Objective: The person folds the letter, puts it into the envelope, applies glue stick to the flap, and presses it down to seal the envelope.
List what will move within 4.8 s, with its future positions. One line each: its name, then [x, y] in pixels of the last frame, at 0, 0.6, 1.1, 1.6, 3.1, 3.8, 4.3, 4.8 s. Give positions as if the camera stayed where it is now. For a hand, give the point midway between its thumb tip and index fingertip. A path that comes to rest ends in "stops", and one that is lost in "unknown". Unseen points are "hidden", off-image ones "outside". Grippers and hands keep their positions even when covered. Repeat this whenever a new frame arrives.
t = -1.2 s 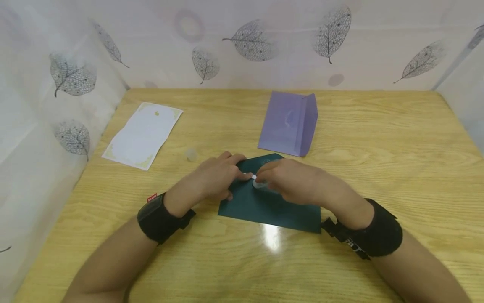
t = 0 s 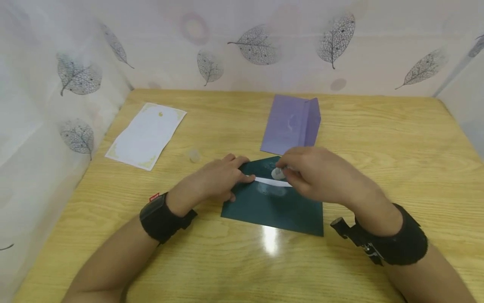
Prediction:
white glue stick: [281, 173] [290, 140] [289, 138] [290, 137] [284, 154] [294, 159] [285, 157] [288, 163]
left hand: [246, 190] [254, 187] [281, 186] [282, 183] [272, 178] [274, 186] [274, 179] [268, 187]
right hand: [280, 170] [288, 148] [295, 146] [295, 143] [278, 157] [286, 163] [282, 161] [283, 165]

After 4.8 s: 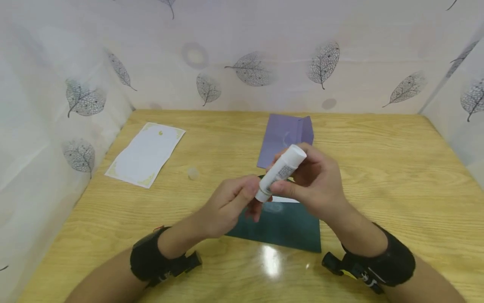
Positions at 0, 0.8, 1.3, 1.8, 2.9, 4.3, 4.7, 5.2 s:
white glue stick: [281, 173] [279, 186] [285, 168] [284, 166] [284, 166] [276, 185] [273, 189] [270, 181]
clear glue stick cap: [193, 173] [193, 173] hidden hidden [227, 156] [245, 178] [248, 183] [247, 174]
left hand: [263, 196] [261, 213] [243, 167] [213, 163] [231, 156] [252, 179] [257, 185] [254, 174]
right hand: [276, 175] [273, 187] [278, 162] [279, 158] [279, 160] [266, 182] [266, 188] [264, 180]

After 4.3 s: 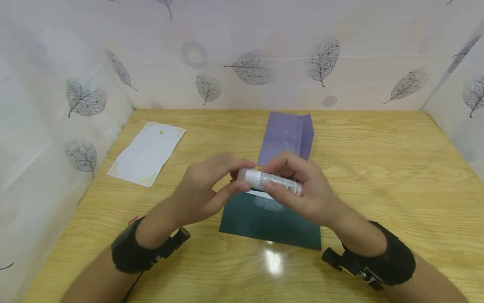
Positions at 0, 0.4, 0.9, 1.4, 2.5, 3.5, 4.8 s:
white glue stick: [273, 183] [271, 187] [267, 179] [260, 176] [314, 164] [314, 163] [318, 160]
clear glue stick cap: [242, 176] [246, 181] [244, 173] [250, 170] hidden hidden hidden
left hand: [250, 178] [255, 183] [252, 173] [251, 164] [245, 200] [241, 199] [242, 221]
right hand: [264, 180] [263, 186] [262, 179] [253, 178] [316, 166] [309, 153] [273, 207]

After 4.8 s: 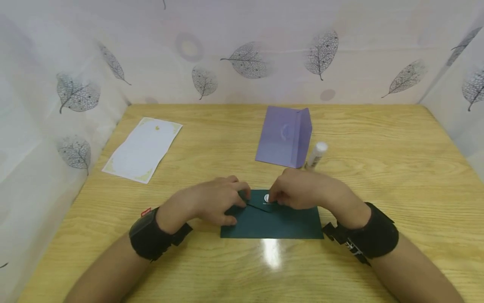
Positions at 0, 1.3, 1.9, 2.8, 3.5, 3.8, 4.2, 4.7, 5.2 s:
left hand: [241, 217] [249, 232] [250, 235] [260, 225] stops
right hand: [272, 203] [275, 200] [278, 200] [278, 198] [278, 199] [273, 200] [272, 196] [273, 194] [275, 191]

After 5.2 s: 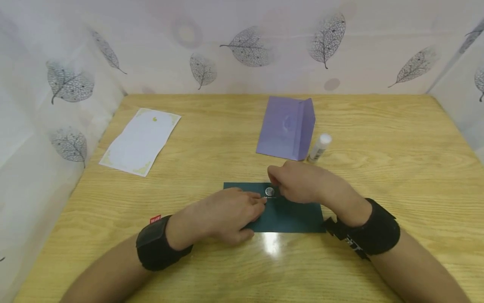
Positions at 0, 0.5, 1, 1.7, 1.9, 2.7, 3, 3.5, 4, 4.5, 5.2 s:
dark green envelope: [273, 207] [252, 204] [236, 184] [234, 175] [227, 167] [220, 157] [218, 145] [222, 127] [221, 122] stops
white glue stick: [320, 148] [320, 148] [320, 148] [320, 148] [320, 148] [318, 150] [317, 150] hidden hidden hidden [329, 139]
left hand: [257, 221] [244, 208] [238, 199] [248, 208] [239, 196] [247, 210] [240, 196] [230, 172] [225, 170] [222, 155] [178, 144]
right hand: [276, 186] [280, 186] [274, 203] [273, 193] [280, 166] [320, 142] [321, 140] [320, 138] [320, 135] [314, 128] [294, 162]

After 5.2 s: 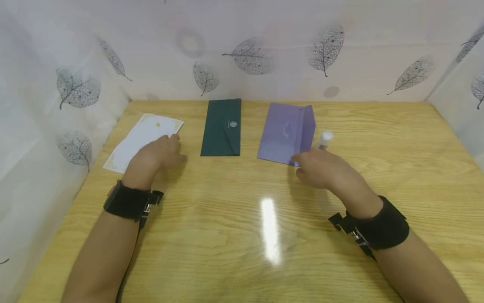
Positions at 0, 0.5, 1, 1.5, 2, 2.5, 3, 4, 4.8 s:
purple envelope: [287, 134] [282, 138] [283, 150] [283, 150] [279, 150] [273, 135] [265, 167] [265, 202] [261, 210]
white letter with gold corners: [144, 145] [149, 160] [156, 168] [156, 167] [160, 170] [157, 173] [162, 173] [176, 151] [222, 178]
left hand: [181, 148] [179, 154] [174, 154] [169, 153] [172, 156] [172, 157] [169, 159] [179, 139] [224, 164]
right hand: [295, 166] [293, 177] [295, 175] [299, 172] [308, 160] [299, 138] [295, 151] [280, 169] [265, 172]

